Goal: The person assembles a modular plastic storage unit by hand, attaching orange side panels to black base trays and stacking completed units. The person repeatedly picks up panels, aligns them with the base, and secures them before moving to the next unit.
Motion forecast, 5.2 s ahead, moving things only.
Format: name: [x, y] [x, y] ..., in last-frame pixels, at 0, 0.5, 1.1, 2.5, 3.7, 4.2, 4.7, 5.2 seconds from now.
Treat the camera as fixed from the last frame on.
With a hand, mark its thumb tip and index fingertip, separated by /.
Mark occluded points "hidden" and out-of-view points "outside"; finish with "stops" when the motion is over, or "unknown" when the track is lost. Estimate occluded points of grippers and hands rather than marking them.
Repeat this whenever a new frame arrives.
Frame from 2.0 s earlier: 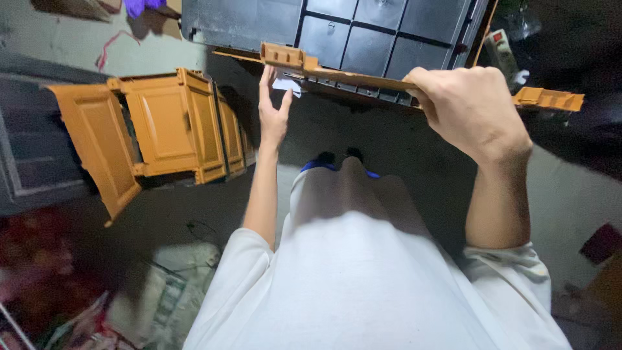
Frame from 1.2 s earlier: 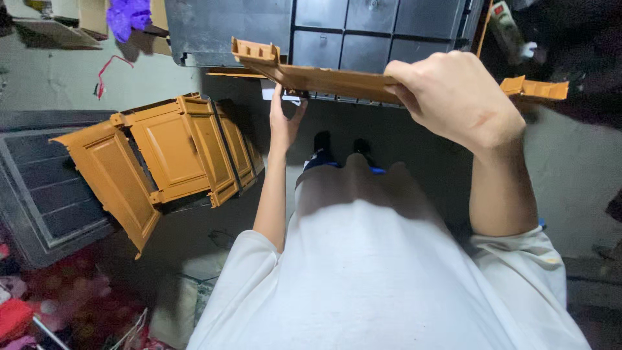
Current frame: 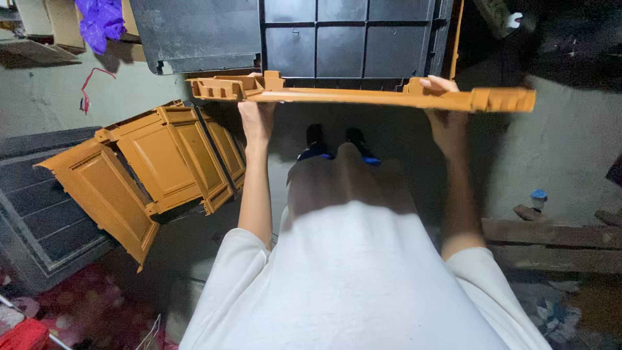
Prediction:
orange plastic side panel: [355, 95] [356, 75] [354, 114] [364, 121] [356, 62] stops
left hand: [282, 93]/[269, 81] [283, 92]/[265, 77] [266, 103]/[266, 91] [274, 115]/[271, 102] [298, 126]/[293, 133] [292, 207]/[286, 203] [267, 279]/[273, 282] [200, 286]/[191, 283]
right hand: [423, 101]/[433, 80] [427, 87]/[433, 86] [424, 113]/[433, 99] [431, 111]/[435, 98] [428, 121]/[432, 124] [377, 150]/[379, 146] [308, 221]/[296, 221] [247, 239]/[237, 239]

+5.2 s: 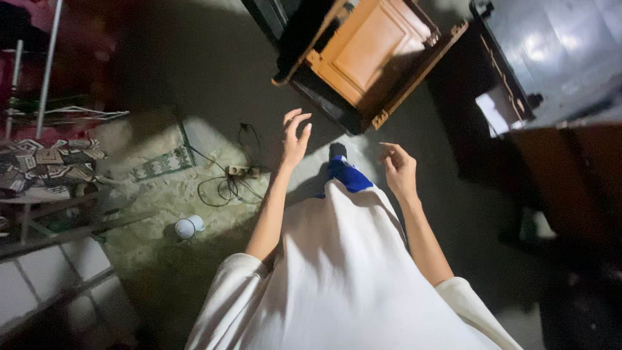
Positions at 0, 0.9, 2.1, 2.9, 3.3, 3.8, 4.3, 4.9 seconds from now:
orange plastic side panel: [369, 51] [396, 33] [401, 57] [426, 192] [455, 223] [442, 250] [486, 282] [533, 320]
orange plastic side panel: [309, 41] [360, 9] [377, 27] outside stops
dusty black plastic tray: [272, 19] [272, 19] outside [438, 45] stops
left hand: [310, 124]/[309, 114] [309, 40]/[315, 13] [316, 59]/[337, 33] [381, 112]/[371, 111] [412, 106]/[404, 113] [471, 157]/[465, 164] [484, 201]/[496, 205] [557, 265]/[551, 250]
right hand: [386, 155]/[381, 145] [369, 74]/[354, 76] [374, 123]/[378, 116] [392, 250]/[398, 235] [402, 265]/[410, 255] [385, 292]/[384, 290] [432, 317]/[428, 325] [471, 347]/outside

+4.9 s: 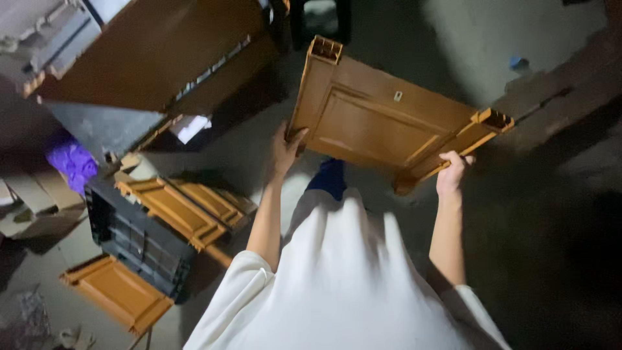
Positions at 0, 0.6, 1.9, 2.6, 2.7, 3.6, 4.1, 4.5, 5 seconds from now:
orange plastic side panel: [379, 124] [425, 33] outside outside outside outside outside stops
left hand: [306, 128]/[298, 127] [341, 36]/[337, 41] [374, 0]/outside [143, 81]/[130, 77] [88, 72]/[80, 63] outside outside outside outside
right hand: [447, 154]/[461, 151] [499, 55]/[499, 53] outside outside outside outside outside outside outside

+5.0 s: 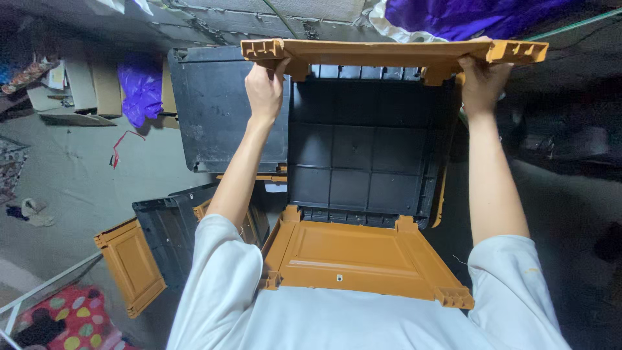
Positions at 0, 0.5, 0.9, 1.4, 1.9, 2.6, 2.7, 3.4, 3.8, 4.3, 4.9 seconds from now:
orange plastic side panel: [381, 54] [376, 46] [377, 53] [373, 40] [372, 46] [372, 43] [374, 45] [370, 44] [375, 40] [352, 60] [247, 163]
left hand: [285, 59]/[279, 56] [286, 59]/[279, 54] [283, 66]/[284, 59] [283, 65]/[283, 54] [282, 67]/[282, 59] [285, 67]/[285, 59] [286, 66]/[285, 60] [284, 70]/[287, 59] [286, 69]/[286, 55] [253, 112]/[259, 99] [205, 235]/[223, 220]
right hand: [464, 56]/[484, 45] [444, 66]/[458, 52] [442, 66]/[449, 64] [441, 69]/[440, 62] [439, 62]/[442, 63] [440, 69]/[444, 67] [442, 69]/[447, 68] [442, 73]/[445, 70] [443, 71]/[448, 63] [429, 125]/[430, 122] [516, 266]/[502, 245]

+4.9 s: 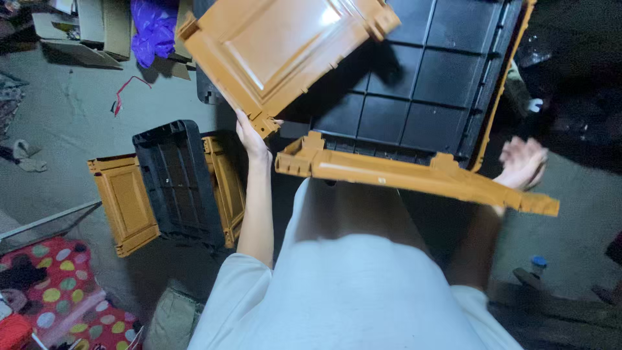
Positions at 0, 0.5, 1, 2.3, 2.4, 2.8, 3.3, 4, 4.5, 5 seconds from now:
orange plastic side panel: [389, 175] [389, 175] [389, 175] [389, 175] [389, 175] [389, 175] [375, 166] [399, 172] [415, 176] [413, 176]
orange plastic side panel: [284, 44] [235, 105] [214, 115] [257, 59] stops
left hand: [236, 111]/[254, 104] [227, 175]/[231, 161] [208, 186]/[213, 172] [300, 129]/[305, 121] [308, 127]/[312, 119] [318, 96]/[325, 98] [325, 101]/[328, 96] [336, 109]/[338, 101] stops
right hand: [546, 152]/[531, 138] [358, 208]/[352, 202] [321, 202]/[311, 192] [416, 208]/[414, 198] [444, 201]/[447, 194] [501, 129]/[522, 120] [454, 121]/[477, 116] [479, 104]/[497, 101] [471, 108]/[475, 104] [471, 99]/[474, 110]

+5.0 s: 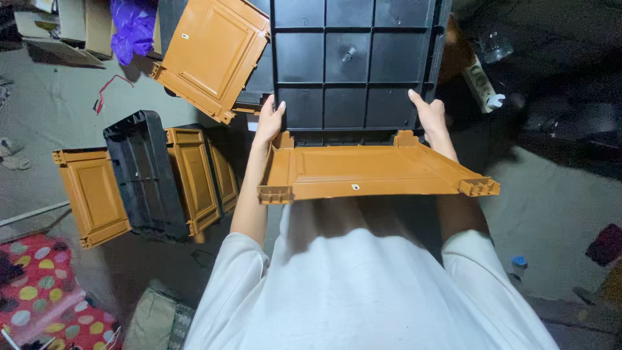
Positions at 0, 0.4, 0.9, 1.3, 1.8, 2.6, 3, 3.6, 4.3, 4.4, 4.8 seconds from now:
orange plastic side panel: [360, 170] [351, 159] [330, 173] [285, 176] [209, 168] [147, 57] [150, 43] [177, 66] [206, 70] [206, 65] [249, 96]
black gridded base tray: [348, 55] [346, 56] [346, 59] [310, 58] [204, 83] [177, 5] outside [193, 28] [200, 34] [200, 35] [213, 33]
left hand: [286, 103]/[286, 98] [283, 102]/[284, 97] [277, 92]/[282, 97] [246, 96]/[256, 99] [166, 137]/[179, 137] [129, 76]/[142, 73] [130, 71]/[140, 69] [160, 86]/[171, 84] [186, 90]/[188, 92] [187, 92]/[186, 93] [187, 87]/[177, 84]
right hand: [412, 94]/[419, 106] [418, 96]/[417, 99] [427, 109]/[423, 109] [411, 121]/[406, 110] [311, 118]/[307, 106] [272, 81]/[271, 72] [271, 67]/[274, 59] [292, 65]/[289, 65] [314, 53]/[309, 62] [317, 54]/[310, 56] [212, 100]/[229, 60]

